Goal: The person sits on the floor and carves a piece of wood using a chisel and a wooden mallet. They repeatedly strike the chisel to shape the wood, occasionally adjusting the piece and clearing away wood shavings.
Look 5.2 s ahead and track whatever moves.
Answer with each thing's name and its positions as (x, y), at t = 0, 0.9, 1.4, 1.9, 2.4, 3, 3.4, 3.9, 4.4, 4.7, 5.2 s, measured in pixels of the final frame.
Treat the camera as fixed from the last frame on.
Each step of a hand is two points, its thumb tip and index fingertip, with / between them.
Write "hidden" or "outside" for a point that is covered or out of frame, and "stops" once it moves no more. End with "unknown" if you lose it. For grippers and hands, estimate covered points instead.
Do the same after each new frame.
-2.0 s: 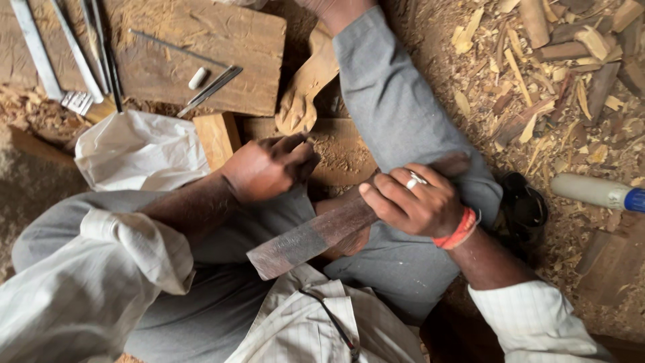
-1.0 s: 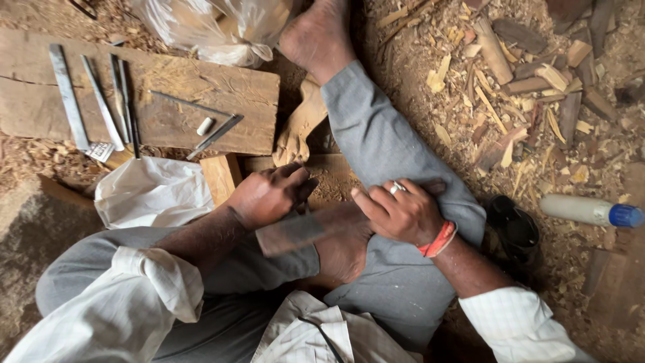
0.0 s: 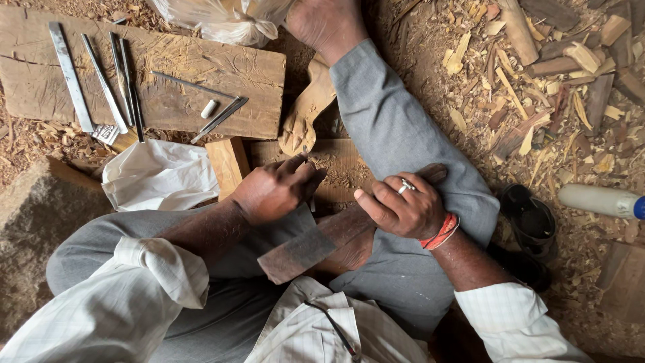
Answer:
dark wooden mallet stick: (348, 226) (344, 215) (342, 225) (344, 206) (343, 219) (404, 106) (400, 132) (372, 90) (383, 84) (370, 90) (384, 89)
narrow steel chisel: (305, 158) (307, 158) (305, 156) (308, 151) (305, 152) (266, 96) (304, 86) (316, 100) (313, 100) (313, 101) (308, 96)
left hand: (300, 193)/(319, 171) (298, 176)/(317, 165) (290, 188)/(312, 173) (302, 178)/(303, 162) (297, 181)/(302, 167) (280, 115)/(279, 99) (301, 108)/(309, 86) (303, 117)/(317, 105) (300, 112)/(316, 106) (303, 115)/(316, 109) (302, 110)/(307, 101)
right hand: (369, 199)/(358, 186) (365, 195)/(358, 181) (361, 196)/(353, 187) (368, 193)/(353, 179) (365, 194)/(351, 183) (380, 166)/(412, 143) (381, 172)/(412, 122) (369, 118)/(393, 61) (370, 113)/(395, 58) (365, 121)/(387, 63) (371, 130)/(397, 76)

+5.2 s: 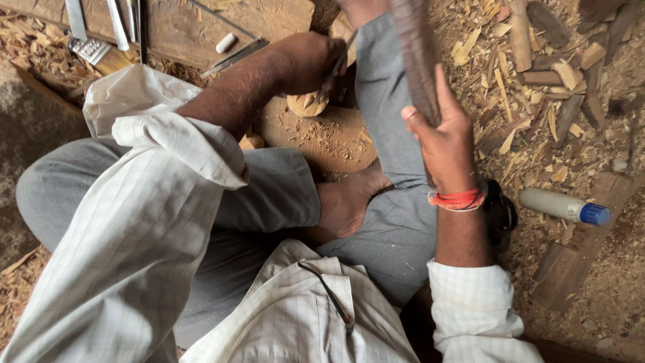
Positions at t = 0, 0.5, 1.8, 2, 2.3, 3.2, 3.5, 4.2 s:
dark wooden mallet stick: (421, 76) (432, 69) (405, 68) (401, 74) (397, 82) (400, 82) (398, 85) (418, 87)
left hand: (327, 78)/(334, 71) (329, 82)/(337, 69) (328, 83)/(337, 73) (326, 84)/(337, 74) (325, 82)/(336, 75) (328, 82)/(336, 71) (327, 84)/(334, 71) (329, 70)/(333, 57)
right hand: (400, 113)/(435, 66) (403, 97)/(442, 47) (400, 101)/(429, 45) (399, 102)/(433, 39) (397, 109)/(432, 58) (393, 113)/(426, 57) (392, 117)/(423, 63) (400, 117)/(435, 74)

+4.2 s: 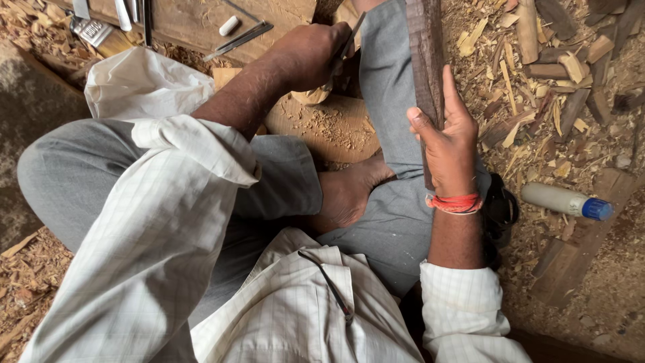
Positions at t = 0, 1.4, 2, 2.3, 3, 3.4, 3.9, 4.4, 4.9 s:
dark wooden mallet stick: (428, 81) (429, 76) (422, 95) (420, 126) (412, 134) (410, 130) (410, 117) (421, 64) (442, 57)
narrow steel chisel: (347, 44) (348, 55) (313, 15) outside outside outside (46, 2) stops
wide flat steel chisel: (81, 8) (81, 8) (81, 8) (81, 8) outside outside (345, 36) (347, 54) (347, 54)
left hand: (337, 59)/(342, 46) (335, 68)/(340, 61) (301, 26)/(312, 10) outside outside outside (329, 58)/(332, 43) (336, 67)/(342, 54) (337, 65)/(341, 52)
right hand: (409, 111)/(446, 67) (402, 104)/(439, 50) (416, 132)/(425, 98) (414, 144)/(415, 116) (398, 153)/(411, 112) (397, 149)/(412, 106) (394, 143)/(417, 99) (410, 99)/(454, 35) (419, 80)/(461, 18)

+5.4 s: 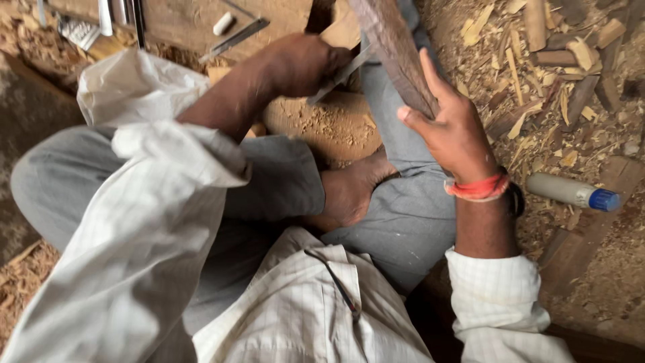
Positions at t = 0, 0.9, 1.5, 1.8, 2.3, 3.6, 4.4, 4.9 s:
dark wooden mallet stick: (405, 69) (429, 57) (422, 54) (417, 66) (451, 79) (443, 68) (416, 85) (446, 82)
wide flat steel chisel: (343, 74) (355, 45) (351, 53) (352, 52) (343, 51) (356, 62) (353, 68) (353, 65)
left hand: (333, 68)/(340, 57) (332, 62)/(337, 40) (337, 63)/(340, 45) (337, 64)/(339, 47) (336, 61)/(343, 43) (339, 68)/(346, 58) (342, 70)/(354, 59) (334, 68)/(349, 58)
right hand: (421, 87)/(452, 37) (417, 85)/(459, 21) (412, 91)/(453, 22) (408, 107)/(438, 37) (430, 111)/(470, 56) (415, 100)/(459, 42) (408, 115)/(449, 62) (417, 111)/(461, 65)

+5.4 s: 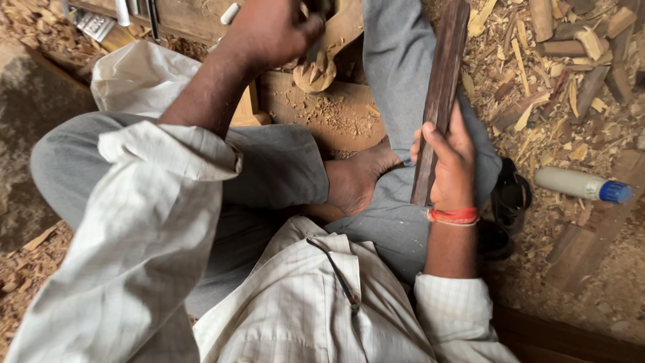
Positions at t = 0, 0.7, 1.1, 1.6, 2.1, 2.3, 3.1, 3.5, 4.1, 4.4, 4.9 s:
dark wooden mallet stick: (439, 101) (437, 105) (440, 129) (414, 139) (420, 141) (403, 135) (419, 134) (422, 130) (396, 131) (391, 128) (452, 122)
wide flat steel chisel: (314, 35) (278, 82) (353, 102) (354, 103) (355, 100) (350, 104) (350, 96) (349, 101) (314, 56) (296, 52) (304, 52)
left hand: (315, 22)/(318, 13) (293, 79)/(292, 78) (371, 128)/(375, 112) (371, 115)/(369, 108) (368, 110)/(366, 104) (370, 111)/(367, 103) (362, 105)/(362, 100) (366, 110)/(364, 102) (308, 74)/(316, 54) (306, 48)/(307, 39) (310, 50)/(304, 47)
right hand: (424, 122)/(445, 84) (419, 132)/(442, 93) (418, 150)/(426, 130) (381, 167)/(411, 142) (388, 163)/(419, 142) (381, 162)/(412, 139) (387, 162)/(420, 138) (389, 159)/(425, 135) (372, 158)/(405, 128) (362, 161)/(400, 121) (413, 151)/(474, 90)

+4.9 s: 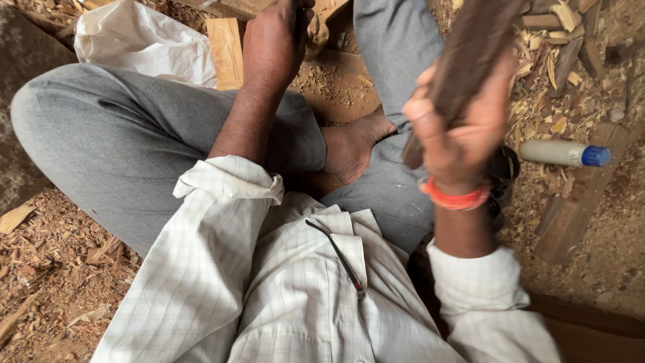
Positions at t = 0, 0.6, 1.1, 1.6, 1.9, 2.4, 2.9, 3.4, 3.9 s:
dark wooden mallet stick: (462, 66) (413, 35) (355, 31) (411, 46) (419, 35) (374, 37) (419, 89) (432, 95) (429, 112)
wide flat steel chisel: (300, 12) (295, 20) (297, 20) (296, 9) (307, 15) (311, 18) (303, 4) (347, 66) (353, 67)
left hand: (307, 9)/(300, 6) (306, 12)/(298, 10) (306, 22)/(301, 6) (309, 1)/outside (313, 10)/(311, 4) (319, 26)/(311, 6) outside (346, 72)/(354, 54) (362, 71)/(359, 67)
right hand: (420, 99)/(485, 29) (372, 39)/outside (363, 73)/outside (391, 68)/(432, 1) (402, 58)/outside (371, 73)/outside (410, 110)/(429, 75) (419, 111)/(420, 97) (390, 136)/(402, 126)

